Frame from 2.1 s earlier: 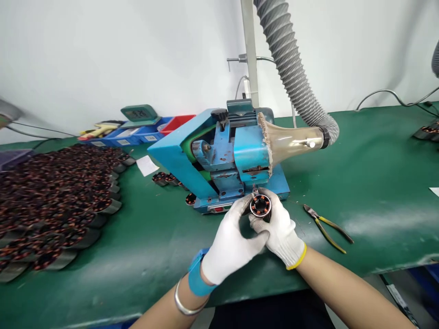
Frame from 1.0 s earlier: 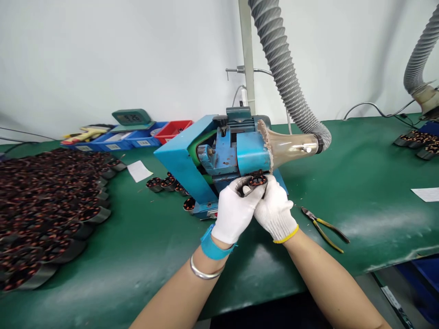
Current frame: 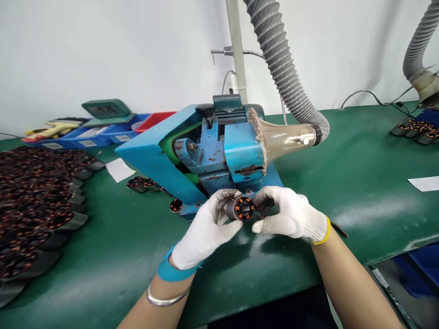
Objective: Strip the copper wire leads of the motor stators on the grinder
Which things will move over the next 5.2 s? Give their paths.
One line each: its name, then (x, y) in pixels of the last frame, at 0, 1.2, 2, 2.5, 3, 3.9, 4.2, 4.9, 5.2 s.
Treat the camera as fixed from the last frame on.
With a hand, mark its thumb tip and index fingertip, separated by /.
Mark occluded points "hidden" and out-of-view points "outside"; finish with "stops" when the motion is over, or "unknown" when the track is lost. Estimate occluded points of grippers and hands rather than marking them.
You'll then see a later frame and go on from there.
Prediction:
copper-wound motor stator: (243, 207) (246, 184) (252, 206) (238, 200) (243, 184) (223, 199) (217, 203) hidden hidden
left hand: (247, 221)/(237, 196) (259, 186)/(246, 178) (264, 214)/(247, 194) (257, 208)/(238, 186) (256, 189)/(246, 174) (217, 206)/(230, 189) (206, 204)/(227, 192) (146, 197)/(114, 193) (130, 180)/(117, 174)
right hand: (253, 230)/(255, 207) (254, 184)/(250, 178) (262, 188)/(259, 196) (233, 224)/(234, 191) (248, 186)/(241, 172) (243, 229)/(243, 193) (245, 226)/(241, 199) (230, 247)/(223, 225) (230, 239)/(225, 221)

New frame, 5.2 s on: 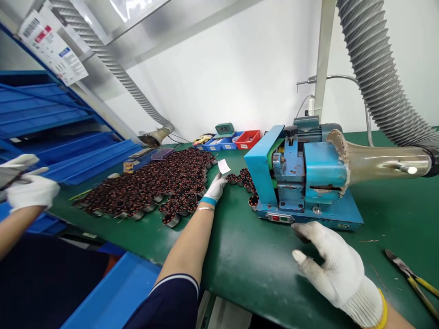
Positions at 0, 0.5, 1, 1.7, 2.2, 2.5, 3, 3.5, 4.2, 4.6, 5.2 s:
copper-wound motor stator: (232, 178) (229, 185) (279, 228) (335, 212) (339, 206) (337, 214) (318, 212) (324, 224) (332, 215) (331, 207) (340, 205)
left hand: (229, 174)/(223, 169) (238, 189)/(229, 179) (282, 236)/(265, 217) (339, 221)/(319, 205) (342, 212)/(329, 201) (343, 224)/(328, 206) (319, 219)/(299, 197) (321, 232)/(317, 211) (338, 228)/(317, 202) (329, 215)/(311, 193) (340, 214)/(321, 193)
right hand: (301, 248)/(298, 229) (298, 248)/(294, 231) (286, 256)/(289, 219) (312, 226)/(320, 195) (319, 214)/(330, 191) (318, 220)/(331, 198) (315, 241)/(311, 199) (355, 203)/(355, 215) (324, 228)/(334, 207) (317, 215)/(314, 204) (329, 210)/(323, 206)

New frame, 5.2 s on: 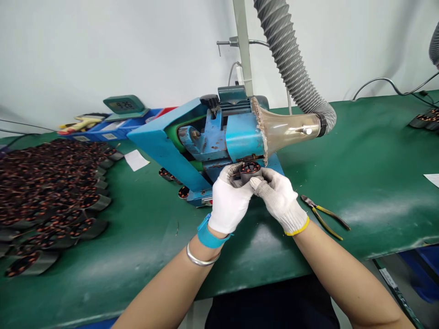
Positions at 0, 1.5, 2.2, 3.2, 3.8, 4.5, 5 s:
copper-wound motor stator: (250, 171) (246, 171) (244, 196) hidden hidden hidden hidden
copper-wound motor stator: (167, 174) (167, 174) (167, 174) hidden (207, 217) (251, 179) (249, 186)
left hand: (262, 179)/(247, 165) (259, 177)/(243, 169) (254, 201)/(236, 186) unknown
right hand: (251, 179)/(249, 177) (242, 175)/(245, 167) (237, 214)/(246, 181) (229, 220)/(230, 208) (223, 225)/(225, 208) (237, 197)/(241, 179) (241, 189)/(246, 179)

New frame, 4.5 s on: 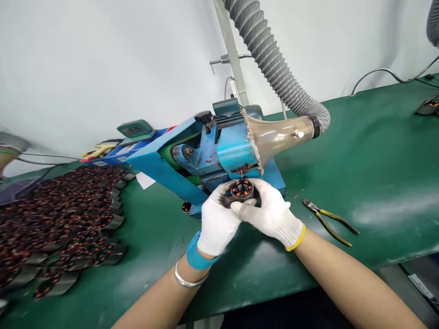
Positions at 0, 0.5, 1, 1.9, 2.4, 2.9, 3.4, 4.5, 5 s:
copper-wound motor stator: (241, 190) (244, 197) (246, 199) (246, 179) (246, 180) (252, 213) (234, 206) (233, 196) (242, 182)
left hand: (254, 203)/(240, 184) (251, 205)/(242, 188) (252, 208)/(241, 191) (251, 187)/(245, 174) (250, 190)/(243, 178) (259, 221)/(248, 201) (246, 207)/(225, 193) (245, 202)/(229, 182) (258, 188)/(241, 176)
right hand: (231, 209)/(236, 190) (235, 201)/(241, 189) (244, 188)/(248, 181) (238, 182)/(242, 176) (238, 185)/(242, 177) (251, 185)/(254, 195) (251, 196)/(259, 207) (242, 217)/(248, 194) (241, 196)/(244, 178)

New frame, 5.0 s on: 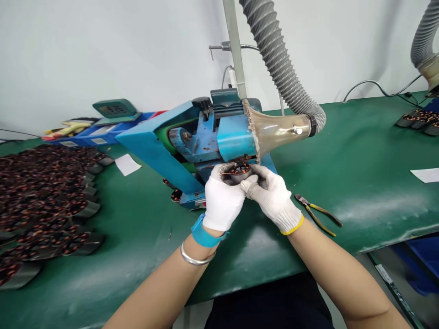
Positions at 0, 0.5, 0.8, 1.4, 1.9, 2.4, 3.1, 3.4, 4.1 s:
copper-wound motor stator: (239, 173) (240, 180) (241, 192) (238, 182) (240, 171) (234, 192) (100, 211) stops
copper-wound motor stator: hidden hidden hidden hidden hidden (167, 181) (167, 181) (181, 186) (224, 202)
left hand: (257, 179)/(239, 166) (258, 184)/(235, 174) (256, 196)/(238, 180) (250, 187)/(233, 171) (256, 176)/(241, 164) (249, 196)/(232, 181) (159, 210)/(110, 203) unknown
right hand: (240, 184)/(242, 169) (243, 190)/(244, 174) (253, 183)/(246, 185) (246, 178)/(239, 172) (251, 165)/(243, 164) (241, 193)/(238, 182) (224, 218)/(219, 207) (224, 220)/(220, 213) (223, 218)/(225, 185)

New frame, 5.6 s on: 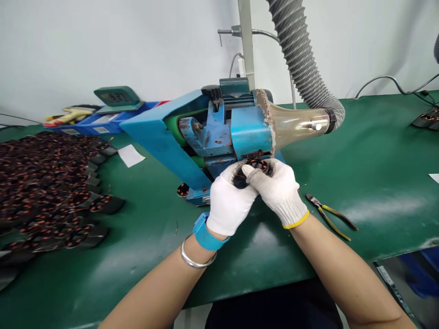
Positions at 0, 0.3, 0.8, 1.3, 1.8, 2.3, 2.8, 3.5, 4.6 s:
copper-wound motor stator: (255, 169) (256, 169) (242, 190) (248, 187) (242, 190) (237, 190) (243, 189) (254, 175) (253, 185)
left hand: (257, 179)/(252, 163) (258, 176)/(254, 162) (255, 199)/(242, 178) (250, 216)/(250, 172) (252, 200)/(246, 176) (243, 198)/(239, 172) (249, 199)/(242, 172) (269, 184)/(258, 171) (265, 192)/(253, 174)
right hand: (242, 169)/(252, 170) (245, 167)/(252, 168) (242, 224)/(248, 173) (246, 203)/(247, 174) (274, 177)/(265, 162) (276, 175)/(273, 168) (278, 167)/(278, 171) (255, 181)/(257, 172) (259, 184)/(257, 175)

